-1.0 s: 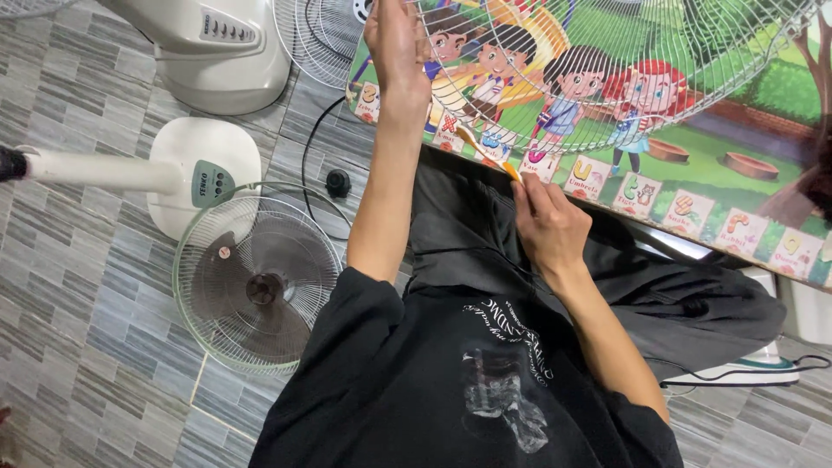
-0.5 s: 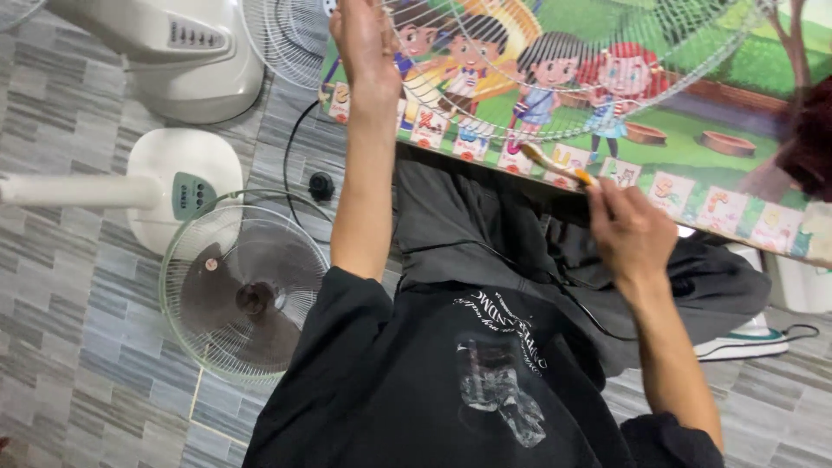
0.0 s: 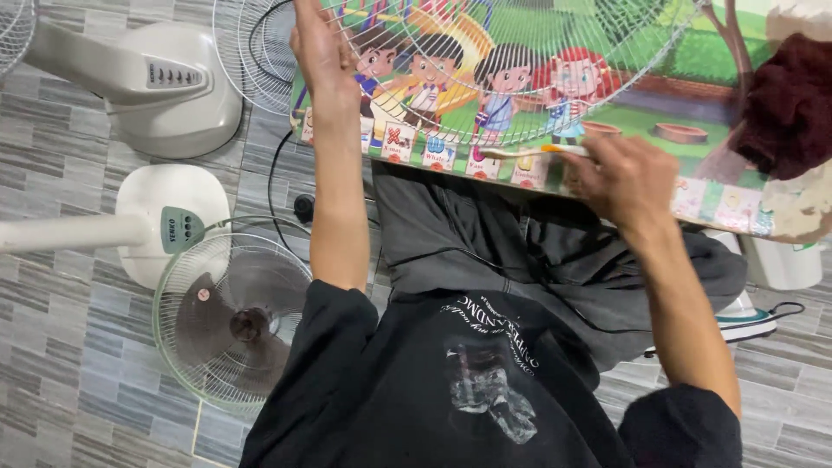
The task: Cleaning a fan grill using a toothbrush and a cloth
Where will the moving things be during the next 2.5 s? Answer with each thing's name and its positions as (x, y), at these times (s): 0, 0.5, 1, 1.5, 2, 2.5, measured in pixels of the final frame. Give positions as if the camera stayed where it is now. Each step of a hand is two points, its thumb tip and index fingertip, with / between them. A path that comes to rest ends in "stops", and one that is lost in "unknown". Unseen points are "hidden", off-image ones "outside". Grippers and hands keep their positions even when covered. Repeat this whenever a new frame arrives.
white wire fan grill: (507, 49) (509, 48) (482, 37) outside outside (560, 1)
orange and white toothbrush: (536, 151) (552, 144) (690, 112) (729, 85) outside outside
left hand: outside/(322, 22) outside/(321, 17) outside/(311, 23) (269, 1)/(311, 66) (290, 56)/(312, 46) (312, 93)/(335, 121)
right hand: (569, 146)/(586, 141) (580, 145)/(594, 138) (716, 123)/(734, 125) (711, 139)/(687, 134) outside outside

